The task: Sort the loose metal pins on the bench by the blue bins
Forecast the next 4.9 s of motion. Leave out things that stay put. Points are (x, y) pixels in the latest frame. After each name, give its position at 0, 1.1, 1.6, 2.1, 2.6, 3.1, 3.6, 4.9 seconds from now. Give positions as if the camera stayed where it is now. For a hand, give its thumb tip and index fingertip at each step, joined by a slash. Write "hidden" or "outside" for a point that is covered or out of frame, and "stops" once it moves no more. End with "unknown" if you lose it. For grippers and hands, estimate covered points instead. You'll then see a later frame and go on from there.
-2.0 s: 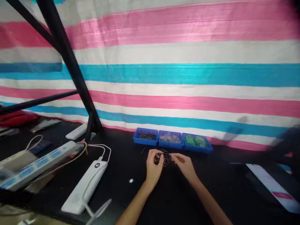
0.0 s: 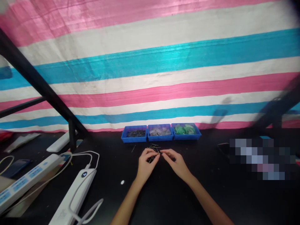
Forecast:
thin metal pin: (160, 153) (160, 154) (163, 158) (170, 150) (169, 151) (167, 155) (163, 156) (165, 154)
left hand: (158, 155)/(160, 154) (159, 155)/(160, 154) (165, 162)/(164, 161) (144, 147)/(153, 143) (146, 148)/(153, 143) (162, 158)/(163, 155) (162, 159)/(162, 157) (150, 151)/(150, 148)
right hand: (164, 154)/(161, 152) (162, 156)/(161, 157) (163, 155)/(162, 156) (171, 147)/(170, 147) (170, 148)/(169, 147) (167, 150)/(166, 150) (165, 153)/(163, 153) (166, 153)/(164, 151)

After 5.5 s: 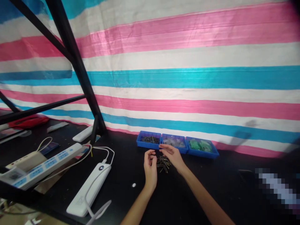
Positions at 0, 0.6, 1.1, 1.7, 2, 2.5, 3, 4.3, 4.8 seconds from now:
thin metal pin: hidden hidden hidden hidden (173, 169) (173, 166) (174, 167) (179, 168) (178, 164)
left hand: (155, 156)/(155, 152) (168, 171)/(170, 166) (165, 168)/(169, 165) (166, 168)/(164, 168) (167, 168)/(167, 168) (168, 163)/(168, 165) (171, 165)/(171, 167) (177, 170)/(177, 169) (160, 156)/(163, 154)
right hand: (162, 151)/(160, 146) (177, 174)/(173, 166) (180, 174)/(175, 170) (180, 175)/(175, 171) (180, 174)/(175, 171) (180, 174)/(176, 167) (179, 170)/(177, 172) (182, 167)/(179, 168) (180, 162)/(178, 161)

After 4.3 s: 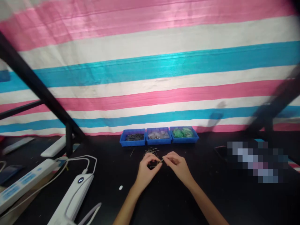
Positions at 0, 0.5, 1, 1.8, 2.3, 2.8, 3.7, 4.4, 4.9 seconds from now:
thin metal pin: (162, 161) (161, 157) (143, 149) hidden hidden hidden hidden hidden hidden
thin metal pin: hidden (137, 185) (137, 185) (150, 169) (155, 156) (156, 156) (153, 154) (152, 157) (153, 158)
left hand: (160, 163)/(160, 162) (142, 154)/(144, 151) (134, 153)/(137, 151) (140, 154)/(143, 153) (149, 157)/(153, 153) (156, 160)/(158, 160) (152, 156)/(153, 157) (152, 157)/(153, 158) (155, 161)/(156, 161)
right hand: (164, 159)/(163, 160) (163, 155)/(162, 154) (143, 152)/(141, 147) (155, 170)/(152, 169) (157, 157)/(157, 157) (156, 156)/(156, 157) (156, 155)/(155, 156) (153, 160)/(152, 161) (155, 156)/(155, 156)

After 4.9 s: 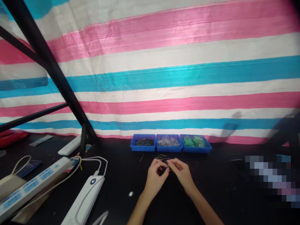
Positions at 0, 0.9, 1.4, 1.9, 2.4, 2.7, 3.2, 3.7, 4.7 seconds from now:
thin metal pin: (168, 164) (162, 154) hidden hidden hidden hidden hidden hidden hidden
thin metal pin: hidden hidden (171, 169) (168, 168) (169, 167) (168, 166) (169, 167) (171, 166) (164, 157)
left hand: (168, 169)/(169, 169) (148, 157)/(153, 157) (158, 164)/(159, 169) (163, 163)/(162, 161) (171, 166)/(169, 167) (169, 165)/(169, 171) (170, 166)/(168, 169) (172, 169)/(170, 170) (153, 159)/(152, 159)
right hand: (168, 163)/(167, 163) (162, 155)/(161, 152) (176, 172)/(173, 168) (174, 174)/(170, 167) (171, 169)/(169, 160) (170, 170)/(167, 161) (169, 170)/(166, 163) (172, 164)/(169, 165) (165, 158)/(164, 156)

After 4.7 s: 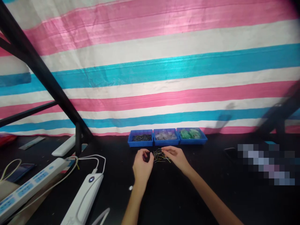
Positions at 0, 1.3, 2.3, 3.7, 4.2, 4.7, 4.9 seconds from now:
left hand: (151, 154)/(150, 154) (167, 159)/(167, 162) (171, 163)/(171, 167) unknown
right hand: (163, 152)/(162, 150) (169, 160)/(165, 160) (170, 159)/(169, 158) unknown

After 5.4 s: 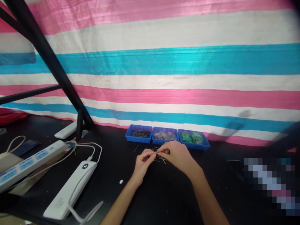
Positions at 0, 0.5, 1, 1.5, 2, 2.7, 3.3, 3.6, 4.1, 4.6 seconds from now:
thin metal pin: (156, 153) (153, 153) (152, 153) (152, 150) (154, 142) hidden hidden hidden hidden hidden
left hand: (156, 155)/(157, 154) (153, 153)/(153, 152) (152, 152)/(153, 152) (153, 152)/(153, 151) (142, 149)/(146, 149) (143, 151)/(149, 152) (144, 150)/(149, 152) (149, 153)/(153, 155) (154, 156)/(154, 158) (155, 160)/(154, 159)
right hand: (160, 153)/(158, 155) (155, 155)/(154, 155) (155, 154)/(154, 157) (154, 148)/(153, 149) (155, 142)/(153, 142) (152, 145)/(150, 136) (184, 145)/(183, 137) (214, 157)/(230, 154) (188, 157)/(189, 150) (210, 171)/(208, 162)

